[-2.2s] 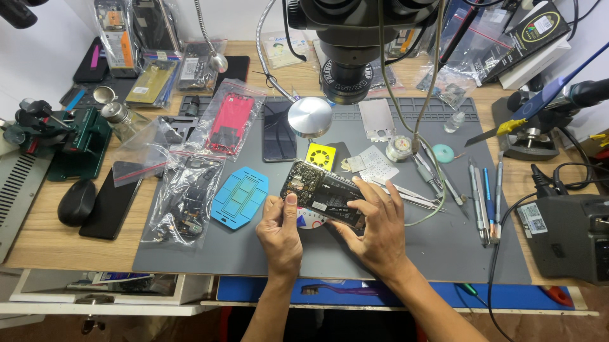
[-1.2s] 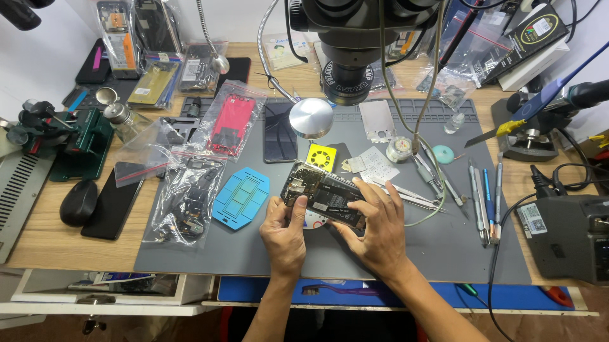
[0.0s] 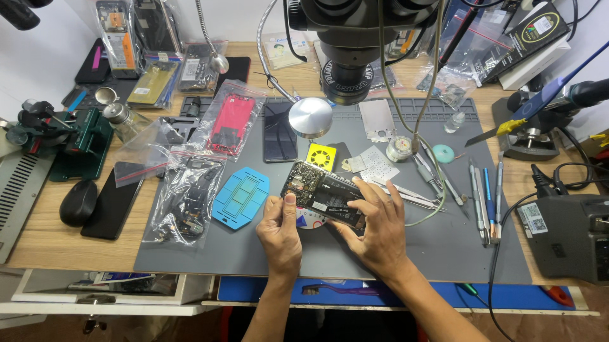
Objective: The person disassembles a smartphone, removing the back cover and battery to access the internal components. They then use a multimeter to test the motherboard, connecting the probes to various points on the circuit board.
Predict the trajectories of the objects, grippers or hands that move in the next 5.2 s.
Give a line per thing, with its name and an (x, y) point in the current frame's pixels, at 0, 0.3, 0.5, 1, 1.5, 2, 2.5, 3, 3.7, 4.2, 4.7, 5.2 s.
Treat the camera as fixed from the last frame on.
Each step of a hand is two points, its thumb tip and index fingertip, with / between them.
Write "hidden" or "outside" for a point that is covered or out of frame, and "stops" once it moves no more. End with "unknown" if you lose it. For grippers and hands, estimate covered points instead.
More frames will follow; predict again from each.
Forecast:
left hand: (289, 197)/(302, 216) (294, 199)/(303, 219) (305, 198)/(307, 220) stops

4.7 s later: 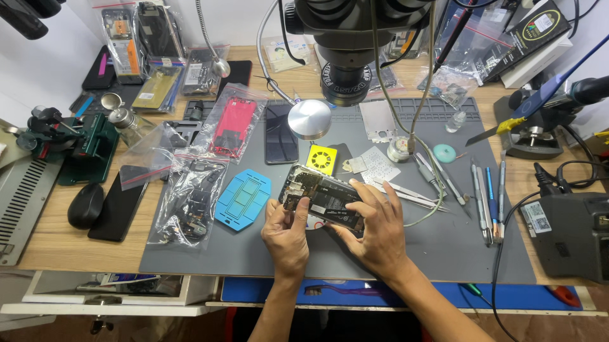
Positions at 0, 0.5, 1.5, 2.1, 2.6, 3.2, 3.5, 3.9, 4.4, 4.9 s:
left hand: (305, 201)/(303, 223) (304, 198)/(301, 225) (302, 197)/(296, 227) (305, 202)/(293, 232) (302, 202)/(293, 232) (302, 202)/(293, 233) (303, 204)/(293, 233) (290, 206)/(299, 209) (289, 204)/(295, 223) (296, 204)/(305, 218)

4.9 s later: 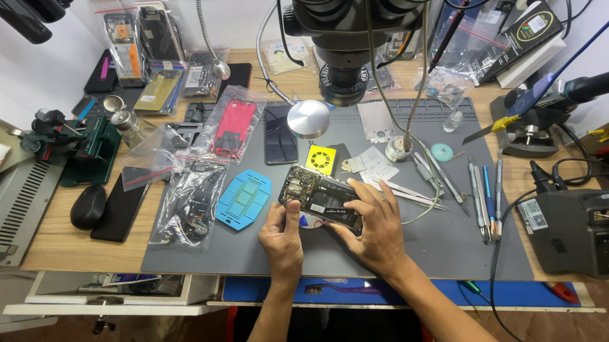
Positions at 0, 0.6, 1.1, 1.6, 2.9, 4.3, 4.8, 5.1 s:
opened smartphone chassis with battery: (322, 198) (321, 199) (308, 194) (315, 201) (317, 200) (307, 201) stops
phone motherboard: (298, 186) (298, 188) (283, 185) (290, 192) stops
left hand: (295, 203)/(304, 217) (300, 203)/(296, 231) (287, 201)/(285, 216) (294, 201)/(284, 209) (293, 200)/(285, 211) (294, 201)/(288, 209) stops
right hand: (328, 222)/(349, 206) (328, 222)/(348, 206) (316, 222)/(330, 197) (323, 228)/(334, 201) (359, 212)/(363, 207) (303, 190)/(303, 188) stops

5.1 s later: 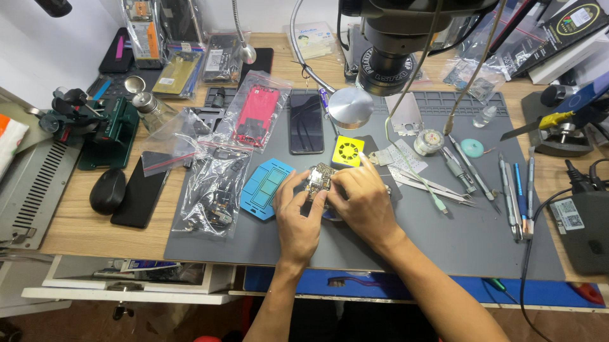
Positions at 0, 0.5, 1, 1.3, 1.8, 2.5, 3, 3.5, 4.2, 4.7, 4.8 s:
opened smartphone chassis with battery: (337, 193) (336, 188) (334, 190) (335, 191) (338, 190) (337, 189) (339, 189) (339, 187) (337, 190) (257, 181) (254, 180)
phone motherboard: (319, 181) (318, 179) (316, 179) (318, 179) (319, 179) (316, 180) (317, 180) (318, 179) (240, 189) (213, 212) (216, 211)
left hand: (325, 192)/(320, 199) (321, 190)/(318, 199) (321, 190)/(319, 199) (323, 190)/(320, 200) (320, 190)/(317, 199) (317, 190)/(316, 200) (318, 191)/(318, 201) (317, 190)/(316, 198) (242, 201)/(238, 186) (198, 230)/(205, 205) (190, 227)/(211, 206)
right hand: (332, 182)/(332, 179) (332, 190)/(332, 186) (329, 191)/(331, 191) (329, 191)/(331, 192) (330, 197)/(330, 197) (324, 198)/(325, 199) (325, 198)/(328, 201) (329, 201)/(328, 197) (347, 219)/(363, 183) (255, 207)/(275, 188) (253, 206)/(274, 190)

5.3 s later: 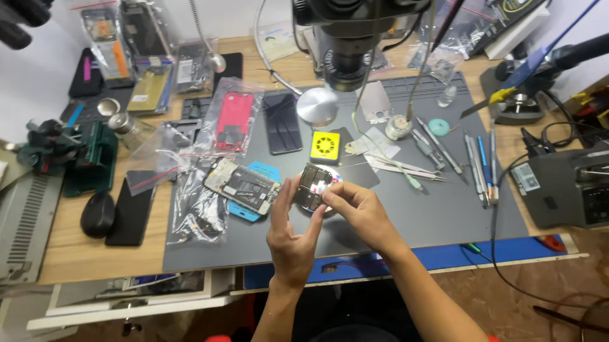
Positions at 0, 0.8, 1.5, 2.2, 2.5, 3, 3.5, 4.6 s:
phone motherboard: (316, 188) (336, 158) (331, 160) (329, 162) stops
left hand: (323, 209)/(286, 179) (329, 172)/(312, 146) (324, 171)/(313, 148) (317, 173)/(309, 152) (317, 174)/(309, 152) (318, 174)/(309, 151) (314, 173)/(308, 152) (312, 173)/(309, 153)
right hand: (327, 194)/(322, 201) (347, 166)/(348, 143) (342, 178)/(347, 146) (339, 178)/(341, 147) (342, 178)/(345, 147) (339, 180)/(341, 148) (339, 184)/(342, 152) (339, 183)/(342, 153)

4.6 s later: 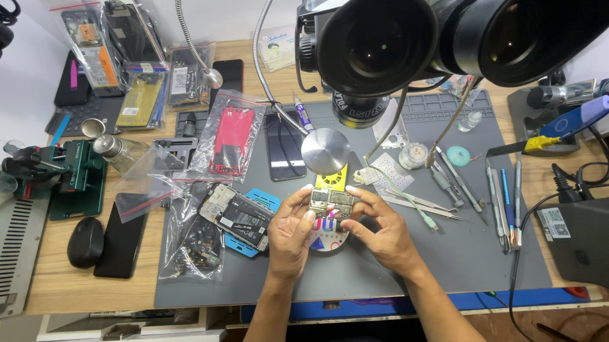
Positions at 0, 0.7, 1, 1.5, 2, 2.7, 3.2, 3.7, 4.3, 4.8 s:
phone motherboard: (331, 202) (339, 225) (359, 239) (378, 223) (372, 221) (381, 214) (351, 224) (348, 227) (359, 214) (511, 248)
round white circuit board holder: (327, 229) (327, 229) (327, 229) (327, 227) (318, 202) (316, 197) (312, 199) (312, 199) (312, 199) hidden
small yellow square fan: (331, 179) (331, 179) (331, 179) (331, 179) (337, 165) stops
left hand: (314, 214)/(311, 188) (328, 221)/(322, 205) (343, 246)/(341, 220) (348, 247)/(312, 209) (337, 226)/(307, 193) (335, 219)/(315, 198) (339, 230)/(341, 216) (340, 227)/(344, 215) (352, 222)/(356, 208) (492, 259)/(506, 225)
right hand: (343, 224)/(348, 189) (351, 245)/(354, 213) (359, 266)/(373, 235) (395, 239)/(383, 227) (396, 229)/(385, 223) (397, 219)/(392, 209) (375, 228)/(372, 215) (373, 234)/(368, 212) (442, 197)/(430, 188) unknown

